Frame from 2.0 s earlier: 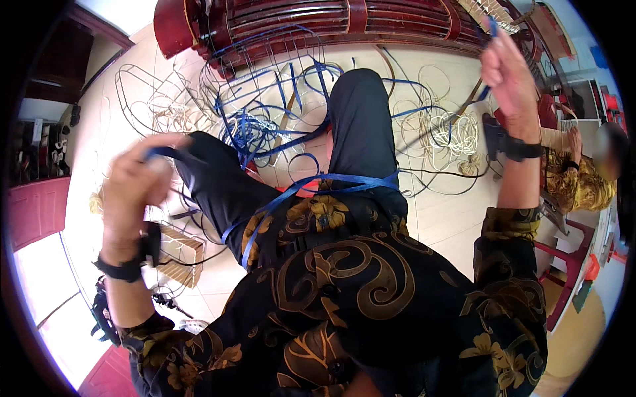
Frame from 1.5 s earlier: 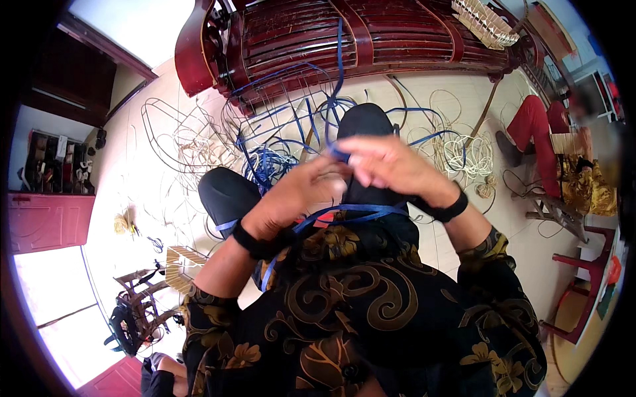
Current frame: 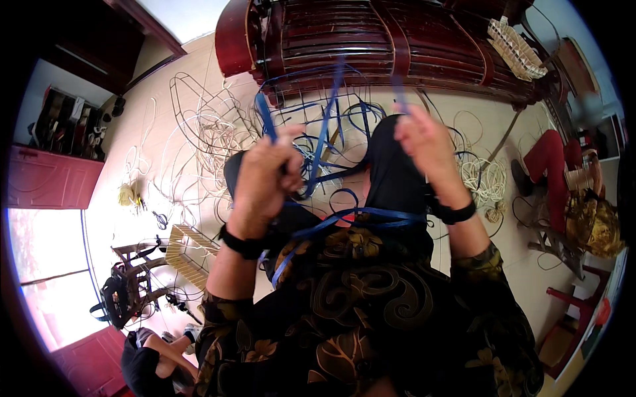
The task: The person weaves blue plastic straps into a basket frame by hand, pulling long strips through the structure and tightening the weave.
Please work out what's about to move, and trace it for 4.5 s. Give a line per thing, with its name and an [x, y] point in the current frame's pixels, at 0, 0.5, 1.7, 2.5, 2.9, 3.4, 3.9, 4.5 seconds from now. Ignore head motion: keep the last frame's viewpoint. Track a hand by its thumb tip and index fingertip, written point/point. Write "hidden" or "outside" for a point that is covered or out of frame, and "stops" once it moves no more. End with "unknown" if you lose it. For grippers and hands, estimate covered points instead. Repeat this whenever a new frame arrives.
long blue plastic strap: [316, 164] [306, 167] [327, 146] [307, 181] [319, 173] [324, 176] [279, 171] [271, 146]
left hand: [279, 137]/[293, 129] [262, 118]/[287, 114] [215, 129]/[231, 131] [133, 158]/[144, 154] [115, 190]/[102, 190] [317, 132]/[343, 138] [166, 129]/[181, 131] [117, 146]/[119, 159]
right hand: [404, 124]/[396, 112] [330, 219]/[332, 205] [475, 122]/[471, 120] [454, 197]/[457, 198] [538, 172]/[538, 177] [348, 194]/[348, 186] [421, 190]/[420, 183] [526, 154]/[529, 147]

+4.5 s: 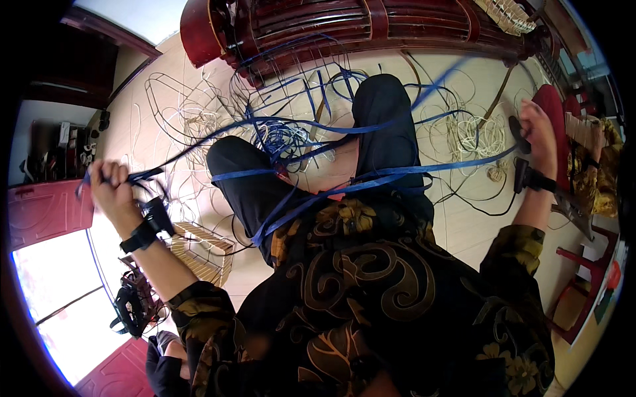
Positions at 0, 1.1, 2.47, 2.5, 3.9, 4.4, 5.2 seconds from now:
long blue plastic strap: [238, 124] [134, 196] [214, 153] [213, 153] [155, 159] [301, 127] [149, 175]
left hand: [99, 156]/[102, 168] [88, 181]/[93, 193] [135, 138]/[145, 143] [173, 118]/[190, 119] [103, 147]/[106, 158] [282, 97]/[298, 108] [99, 158]/[104, 177]
right hand: [524, 108]/[526, 102] [448, 70]/[449, 77] [535, 72]/[529, 70] [516, 64]/[508, 61] [565, 100]/[561, 100] [342, 165]/[327, 148] [550, 90]/[547, 90]

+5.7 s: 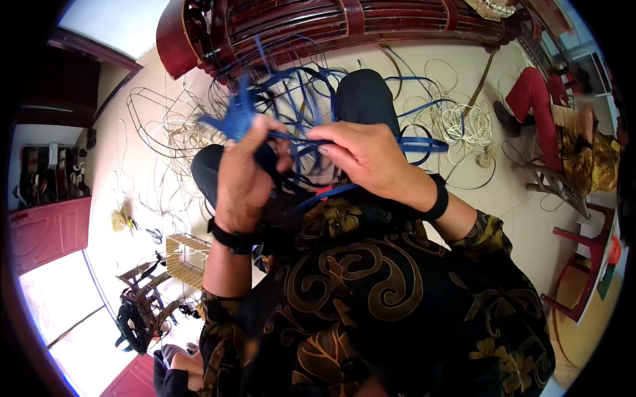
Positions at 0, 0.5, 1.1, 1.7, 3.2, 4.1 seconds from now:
long blue plastic strap: [278, 134] [155, 171] [273, 110] [257, 140] [241, 128] [219, 121]
left hand: [251, 114]/[269, 126] [100, 165]/[106, 174] [277, 112]/[293, 118] [263, 115]/[267, 125] [230, 112]/[254, 122] [199, 104]/[224, 88]
right hand: [325, 150]/[313, 134] [477, 102]/[474, 107] [310, 145]/[302, 134] [319, 137]/[311, 134] [290, 134]/[283, 129] [280, 146]/[274, 135]

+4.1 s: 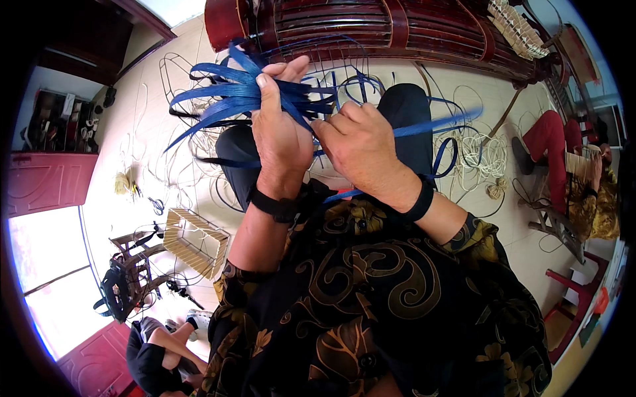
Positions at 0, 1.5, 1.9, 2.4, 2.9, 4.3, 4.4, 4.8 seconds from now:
long blue plastic strap: [273, 99] [280, 109] [287, 115] [293, 114] [291, 111] [325, 130] [326, 129] [334, 126]
left hand: [257, 77]/[285, 68] [296, 95]/[310, 94] [290, 99]/[306, 98] [291, 99]/[309, 99] [348, 151]/[349, 148] [305, 128]/[311, 117] [305, 127]/[314, 120] [303, 128]/[332, 130]
right hand: [328, 138]/[323, 125] [311, 149]/[310, 151] [321, 138]/[301, 119] [345, 98]/[321, 83] [332, 124]/[316, 108] [335, 164]/[335, 162] [334, 154]/[329, 146] [328, 154]/[329, 157]

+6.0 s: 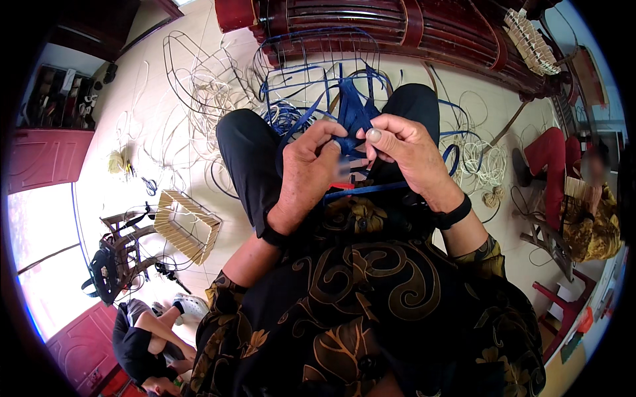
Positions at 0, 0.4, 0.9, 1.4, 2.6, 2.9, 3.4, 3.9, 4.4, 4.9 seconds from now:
long blue plastic strap: [350, 129] [350, 136] [357, 146] [359, 145] [358, 147] [361, 162] [345, 166] [333, 160] [349, 91] [416, 46]
left hand: [335, 147]/[342, 138] [334, 151]/[339, 140] [336, 159]/[342, 145] [337, 158]/[342, 141] [348, 159]/[347, 166] [353, 161]/[352, 169] [315, 135]/[317, 145] [282, 121]/[293, 128] [270, 97]/[279, 94] [269, 122]/[279, 121]
right hand: [369, 131]/[359, 141] [372, 145]/[368, 150] [382, 156]/[381, 156] [384, 150]/[386, 152] [373, 151]/[376, 143] [357, 175]/[352, 155] [362, 187]/[355, 165] [357, 174]/[349, 149] [385, 90]/[373, 73] [466, 46]/[464, 32]

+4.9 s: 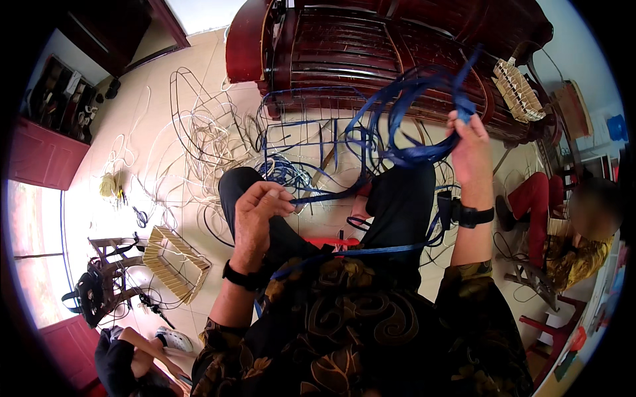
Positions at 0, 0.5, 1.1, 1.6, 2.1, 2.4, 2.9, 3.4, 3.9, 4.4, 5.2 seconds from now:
long blue plastic strap: [412, 121] [476, 116] [436, 93] [436, 96] [433, 105] [427, 104] [389, 104] [194, 180] [178, 219] [145, 231] [205, 249]
partly woven tan wire-frame basket: [176, 263] [176, 263] [176, 263] [176, 263] [170, 266] [174, 262] [188, 255] [174, 263] stops
left hand: [274, 190]/[282, 189] [239, 198]/[245, 195] [245, 195]/[251, 193] [210, 215]/[212, 211] [155, 293]/[148, 299] [161, 291]/[160, 293] [184, 279]/[180, 282] [213, 263]/[167, 255] [234, 245]/[202, 222] [170, 229]/[168, 224] [205, 251]/[202, 251]
right hand: [458, 122]/[458, 106] [504, 109]/[507, 101] [473, 88]/[474, 83] [474, 94]/[472, 85] [469, 102]/[468, 92] [460, 104]/[464, 93] [414, 100]/[415, 81] [238, 205]/[224, 177] [205, 262]/[185, 227] [269, 212]/[253, 192] [323, 209]/[313, 197]

